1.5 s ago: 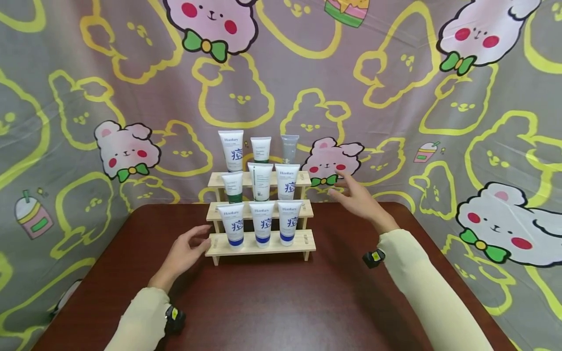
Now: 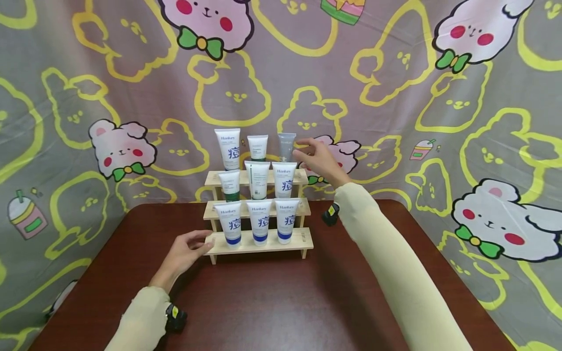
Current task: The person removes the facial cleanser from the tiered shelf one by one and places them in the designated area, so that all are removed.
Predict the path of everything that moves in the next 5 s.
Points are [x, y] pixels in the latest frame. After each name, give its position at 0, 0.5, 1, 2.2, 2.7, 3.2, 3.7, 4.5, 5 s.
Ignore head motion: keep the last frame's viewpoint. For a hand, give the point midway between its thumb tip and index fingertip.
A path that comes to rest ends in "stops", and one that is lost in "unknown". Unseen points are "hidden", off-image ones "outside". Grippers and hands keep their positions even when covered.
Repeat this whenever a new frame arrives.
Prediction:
slim gray cleanser tube: [286, 150] [286, 150] [286, 150] [310, 152] [323, 160] [336, 170] [346, 177] [346, 194] [335, 204]
right hand: [295, 147] [290, 146] [289, 148] [313, 148] [328, 152] [341, 162] [351, 170] [350, 186] [338, 197]

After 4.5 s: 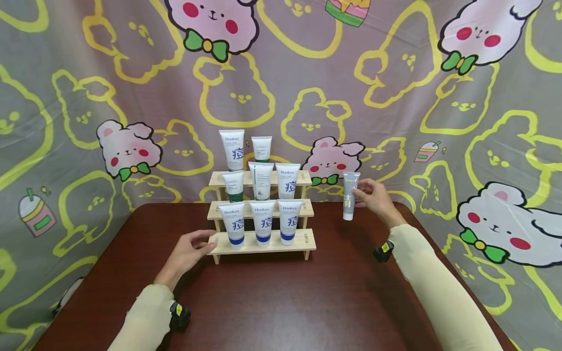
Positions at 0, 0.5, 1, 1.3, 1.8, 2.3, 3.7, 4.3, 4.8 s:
slim gray cleanser tube: [350, 195] [338, 205] [333, 214] [329, 218] [327, 222] [324, 226] [325, 232] stops
right hand: [354, 187] [341, 198] [335, 207] [331, 211] [329, 214] [326, 218] [330, 213] [327, 185] [320, 161]

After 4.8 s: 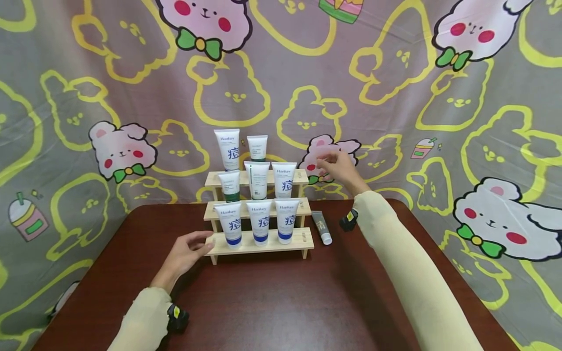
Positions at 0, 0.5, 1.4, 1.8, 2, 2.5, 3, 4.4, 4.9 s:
white and green cleanser tube: [258, 151] [258, 151] [258, 151] [258, 151] [258, 151] [260, 151] [260, 152] [301, 149] [320, 160]
right hand: [316, 160] [301, 146] [277, 142] [269, 141] [264, 141] [262, 144] [264, 143] [307, 130] [326, 140]

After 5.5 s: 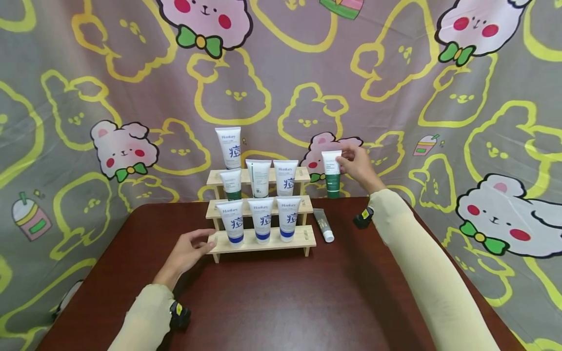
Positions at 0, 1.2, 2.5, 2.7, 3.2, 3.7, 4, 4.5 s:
white and green cleanser tube: [332, 174] [344, 206] [343, 216] [341, 220] stops
right hand: [337, 155] [345, 189] [345, 199] [343, 202] [339, 209] [341, 211] stops

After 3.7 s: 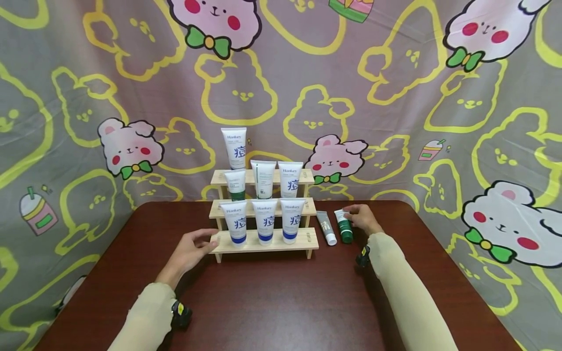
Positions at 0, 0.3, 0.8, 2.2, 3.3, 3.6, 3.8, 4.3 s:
right hand: [344, 214] [345, 215] [346, 216] [330, 156] [297, 142] [284, 139] [274, 136] [249, 130]

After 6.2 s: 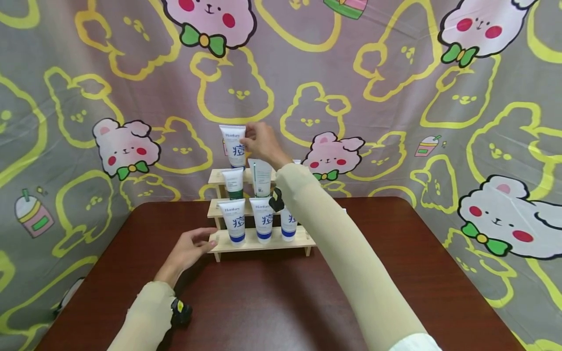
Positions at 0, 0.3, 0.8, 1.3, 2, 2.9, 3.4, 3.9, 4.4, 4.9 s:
white cleanser tube with blue cap: [234, 147] [241, 139] [256, 116] [282, 109] [317, 117] [341, 150] [350, 166] [356, 177] [360, 188] [367, 200]
right hand: [239, 138] [246, 128] [264, 105] [289, 94] [325, 101] [349, 132] [356, 148] [363, 161] [367, 172] [373, 183]

